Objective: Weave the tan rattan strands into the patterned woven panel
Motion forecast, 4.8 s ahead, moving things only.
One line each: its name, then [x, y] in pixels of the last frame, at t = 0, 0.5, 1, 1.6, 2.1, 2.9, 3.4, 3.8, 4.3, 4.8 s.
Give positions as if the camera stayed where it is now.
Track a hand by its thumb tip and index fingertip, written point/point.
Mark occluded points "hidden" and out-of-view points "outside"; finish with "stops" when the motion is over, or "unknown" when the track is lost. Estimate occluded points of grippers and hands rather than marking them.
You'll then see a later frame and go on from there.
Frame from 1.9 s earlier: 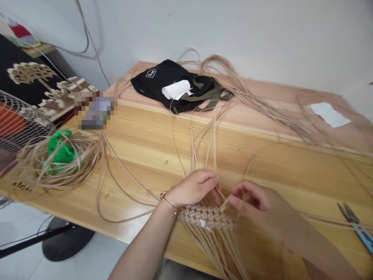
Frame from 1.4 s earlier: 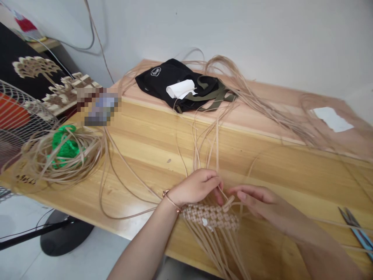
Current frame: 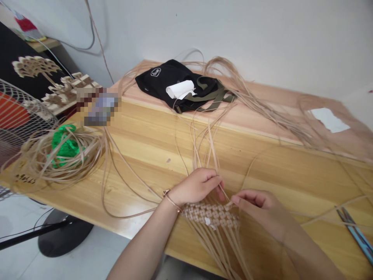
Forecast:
left hand: [225, 178]/[226, 191] [228, 179]/[228, 191] [226, 180]/[226, 192] [226, 172]/[224, 186] [234, 189]/[229, 190] [232, 197]/[227, 191] [233, 198]/[229, 193] [235, 224]/[231, 195] [233, 228]/[232, 202] [231, 198]/[231, 201]
right hand: [231, 198]/[231, 208] [229, 197]/[231, 209] [228, 200]/[230, 208] [243, 206]/[243, 216] unknown

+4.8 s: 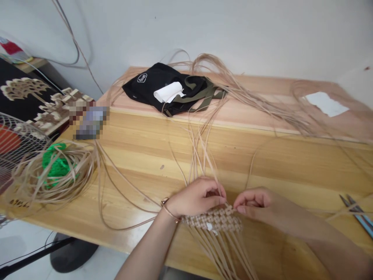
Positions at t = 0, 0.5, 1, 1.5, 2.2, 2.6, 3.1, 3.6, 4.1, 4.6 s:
woven tan rattan panel with loose strands: [213, 222] [213, 218] [213, 223] [214, 221] [210, 220] [211, 218] [210, 222] [209, 222] [210, 214] [215, 223]
left hand: [227, 201]/[228, 203] [222, 193]/[222, 194] [227, 193]/[224, 195] [229, 194]/[224, 195] [226, 202]/[224, 204] [221, 193]/[219, 199] [229, 206]/[225, 210] [225, 203]/[223, 208] [219, 184]/[208, 191] [231, 215]/[228, 202]
right hand: [236, 208]/[235, 213] [241, 209]/[240, 219] [228, 210]/[231, 213] [227, 209]/[231, 210] [230, 207]/[232, 215] [233, 207]/[236, 215] [230, 208]/[233, 216] [225, 210]/[231, 217] [229, 202]/[227, 208] [241, 208]/[234, 207]

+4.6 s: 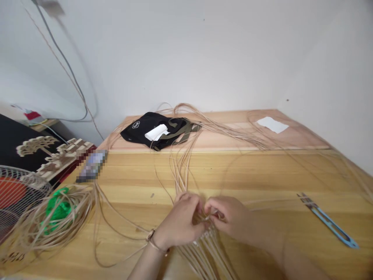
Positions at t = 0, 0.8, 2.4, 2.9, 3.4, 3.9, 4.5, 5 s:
woven tan rattan panel with loose strands: [195, 235] [202, 228] [190, 233] [191, 232] [189, 231] [190, 229] stops
left hand: [207, 225]/[204, 214] [205, 218]/[215, 198] [209, 232]/[210, 210] [207, 231]/[201, 210] [206, 230]/[206, 210] [207, 215]/[210, 211] [209, 218]/[206, 212] [208, 212]/[210, 211]
right hand: [216, 218]/[209, 217] [215, 207]/[210, 211] [219, 211]/[217, 215] [205, 201]/[200, 208] [215, 205]/[216, 203] [220, 204]/[222, 203] [206, 200]/[205, 206] [208, 205]/[207, 207]

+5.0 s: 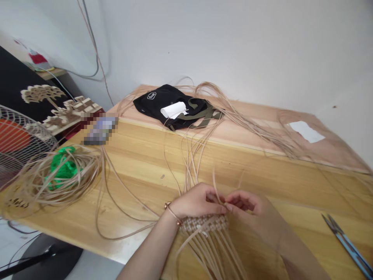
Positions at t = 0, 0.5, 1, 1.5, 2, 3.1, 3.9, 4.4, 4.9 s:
woven tan rattan panel with loose strands: [204, 223] [201, 225] [203, 228] [204, 228] [204, 229] [205, 230] [203, 226] [197, 226] [204, 225]
left hand: [229, 213]/[228, 210] [227, 213]/[229, 211] [228, 219]/[231, 216] [229, 223]/[228, 216] [227, 226]/[232, 187] [224, 229]/[231, 187] [227, 218]/[230, 211] [225, 214]/[227, 211] [227, 214]/[228, 212]
right hand: [228, 204]/[225, 206] [208, 229]/[208, 213] [227, 202]/[212, 188] [227, 195]/[223, 196] [223, 197]/[209, 200] [227, 201]/[217, 198] [245, 224]/[230, 224] [205, 234]/[196, 226] [244, 203]/[243, 201]

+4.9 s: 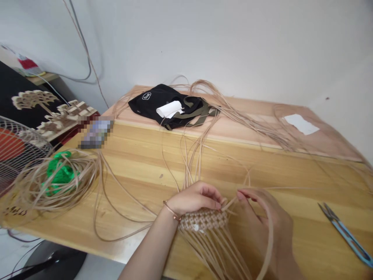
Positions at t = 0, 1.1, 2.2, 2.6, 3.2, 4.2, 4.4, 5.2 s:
left hand: [225, 208]/[227, 207] [226, 210]/[226, 212] [226, 212]/[227, 211] [223, 214]/[224, 212] [222, 216]/[224, 214] [221, 215]/[220, 211] [223, 215]/[221, 213] [226, 223]/[224, 215]
right hand: [242, 197]/[240, 195] [254, 224]/[249, 216] [226, 214]/[227, 215] [222, 215]/[224, 218] [221, 215]/[228, 219] [217, 209]/[226, 210] [219, 206]/[222, 209] [236, 123]/[214, 136]

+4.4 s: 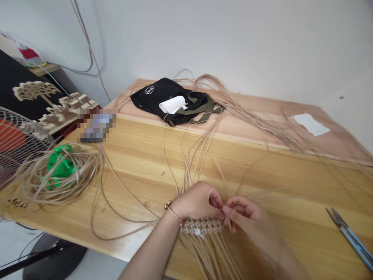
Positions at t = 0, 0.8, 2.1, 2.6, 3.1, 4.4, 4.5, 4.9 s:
left hand: [226, 217]/[223, 214] [230, 226]/[227, 216] [228, 199]/[223, 211] [223, 197]/[223, 210] [217, 198]/[219, 209] [223, 204]/[217, 209] [222, 204]/[218, 210] [218, 208]/[215, 212]
right hand: [222, 207]/[225, 210] [248, 121]/[221, 134] [226, 205]/[226, 208] [233, 207]/[225, 209] [222, 212]/[228, 211] [222, 209]/[226, 214] [224, 210]/[224, 213] [227, 215]/[221, 220]

